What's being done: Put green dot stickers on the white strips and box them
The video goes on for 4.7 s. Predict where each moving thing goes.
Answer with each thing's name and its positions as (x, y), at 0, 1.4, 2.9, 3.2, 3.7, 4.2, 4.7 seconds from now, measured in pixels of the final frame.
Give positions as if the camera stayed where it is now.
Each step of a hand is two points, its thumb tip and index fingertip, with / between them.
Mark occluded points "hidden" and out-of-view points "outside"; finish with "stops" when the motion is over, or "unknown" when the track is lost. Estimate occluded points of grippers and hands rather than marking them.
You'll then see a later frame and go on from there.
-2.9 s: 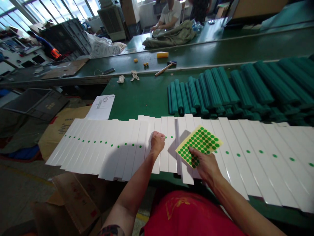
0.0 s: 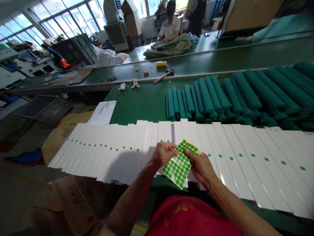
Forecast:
yellow sheet of green dot stickers: (182, 164) (174, 168) (168, 173) (168, 172) (168, 170) (168, 172) (164, 173)
left hand: (180, 154)/(180, 151) (179, 155)/(179, 155) (153, 142)/(154, 143) (153, 142)/(154, 143) (169, 151)/(170, 150) (162, 151)/(159, 143) (142, 158)/(133, 147)
right hand: (185, 149)/(184, 148) (182, 150)/(180, 151) (175, 154)/(176, 159) (176, 153)/(176, 157) (174, 152)/(175, 156) (174, 153)/(174, 157) (169, 155)/(170, 160)

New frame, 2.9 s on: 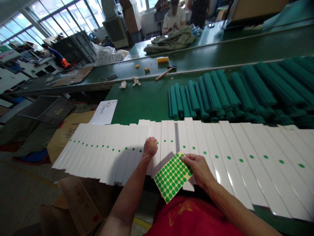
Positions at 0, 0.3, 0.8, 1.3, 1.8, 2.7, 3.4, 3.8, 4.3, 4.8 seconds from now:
yellow sheet of green dot stickers: (173, 177) (174, 177) (173, 174) (173, 176) (168, 177) (183, 179) (140, 180) (139, 178) (142, 173) (142, 169)
long white flat box: (139, 153) (139, 153) (139, 153) (139, 153) (140, 155) (167, 150) (134, 143) stops
left hand: (156, 142)/(157, 144) (156, 143)/(157, 143) (173, 154)/(175, 152) (166, 152)/(162, 145) (145, 160)/(135, 148) (161, 144)/(160, 140) (145, 156)/(149, 159) (143, 153)/(145, 156) (149, 141)/(150, 141) (147, 153)/(149, 153)
right hand: (180, 157)/(181, 161) (181, 156)/(182, 160) (179, 154)/(180, 158) (179, 156)/(179, 160) (174, 158)/(175, 162) (191, 155)/(191, 160) (148, 157)/(150, 164) (147, 159)/(149, 164) (152, 156)/(153, 161) (149, 153)/(150, 157)

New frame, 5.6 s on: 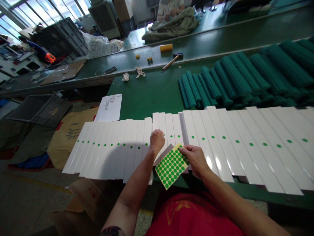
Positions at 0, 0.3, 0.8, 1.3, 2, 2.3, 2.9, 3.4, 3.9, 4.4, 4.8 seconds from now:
yellow sheet of green dot stickers: (172, 167) (173, 167) (168, 165) (166, 164) (170, 158) (171, 159) (171, 157) (175, 157) (176, 156) (175, 156) (172, 157)
left hand: (161, 134)/(163, 135) (161, 134)/(162, 134) (165, 148)/(167, 151) (165, 153)/(165, 150) (165, 149)/(166, 147) (165, 149)/(168, 150) (164, 141)/(165, 144) (155, 132)/(156, 134) (154, 131)/(155, 132) (153, 145)/(139, 136) (152, 152)/(142, 141)
right hand: (179, 148)/(180, 153) (179, 148)/(180, 154) (174, 146)/(175, 151) (170, 145)/(171, 149) (169, 150)/(169, 150) (169, 150)/(170, 150) (171, 148)/(172, 147) (175, 147)/(175, 147) (175, 146)/(176, 147) (174, 146)/(175, 147) (170, 147)/(171, 147)

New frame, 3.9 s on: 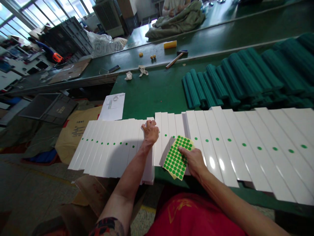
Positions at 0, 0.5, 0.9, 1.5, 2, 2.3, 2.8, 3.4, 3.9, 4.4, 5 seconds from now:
yellow sheet of green dot stickers: (178, 157) (177, 158) (174, 159) (168, 166) (155, 168) (151, 168) (181, 167) (185, 159) (178, 150) (159, 151) (157, 157)
long white flat box: (150, 152) (144, 149) (138, 152) (139, 152) (140, 143) (140, 143) (158, 148) hidden hidden hidden hidden
left hand: (156, 131)/(158, 133) (155, 145)/(141, 136) (154, 152)/(144, 141) (153, 153)/(137, 144) (145, 147)/(132, 148) (143, 150)/(134, 147) (174, 149)/(162, 138) (175, 156)/(172, 147) (170, 157)/(163, 138) (146, 158)/(146, 141) (148, 155)/(150, 144)
right hand: (178, 147)/(178, 149) (176, 148)/(177, 148) (171, 148)/(173, 148) (165, 156)/(162, 154) (154, 158)/(152, 158) (149, 157)/(149, 158) (180, 156)/(180, 157) (182, 149)/(181, 148) (174, 152)/(174, 149) (150, 153)/(154, 150) (153, 153)/(156, 151)

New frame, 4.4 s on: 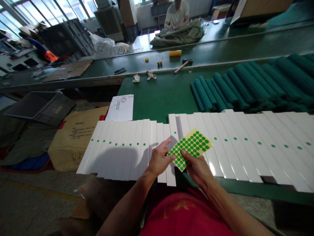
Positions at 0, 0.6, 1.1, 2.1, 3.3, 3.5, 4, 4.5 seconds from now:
yellow sheet of green dot stickers: (189, 149) (188, 155) (188, 156) (191, 165) (182, 161) stops
left hand: (175, 157)/(171, 140) (177, 153)/(175, 143) (179, 148)/(182, 146) (167, 149)/(169, 150) (163, 150)/(165, 151) (160, 148)/(162, 149) (159, 148)/(159, 143) (150, 153)/(141, 142)
right hand: (182, 150)/(183, 148) (184, 151)/(185, 150) (184, 152)/(184, 151) (187, 159)/(188, 160) (177, 157)/(179, 158) stops

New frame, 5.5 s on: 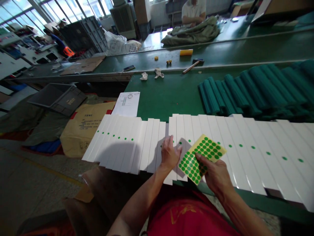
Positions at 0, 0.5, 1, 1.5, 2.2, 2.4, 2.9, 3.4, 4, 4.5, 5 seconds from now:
yellow sheet of green dot stickers: (201, 159) (176, 159) (164, 160) (167, 162) (170, 158) (171, 156) (168, 155) (168, 156) (167, 157) (164, 156) (169, 153)
left hand: (179, 147)/(172, 136) (165, 157)/(169, 154) (153, 158)/(155, 160) (152, 143)/(152, 145) (155, 143)/(153, 142) (160, 156)/(163, 154) (155, 154)/(157, 158) (145, 142)/(147, 142) (144, 143)/(139, 137) (133, 150)/(127, 139) (141, 151)/(134, 138)
right hand: (196, 154)/(197, 153) (172, 154)/(173, 154) (157, 156)/(160, 158) (162, 157)/(164, 158) (166, 153)/(168, 154) (166, 153)/(168, 153) (162, 152)/(165, 152) (163, 153)/(166, 154) (162, 153)/(165, 154) (159, 152)/(162, 153) (164, 150)/(168, 151)

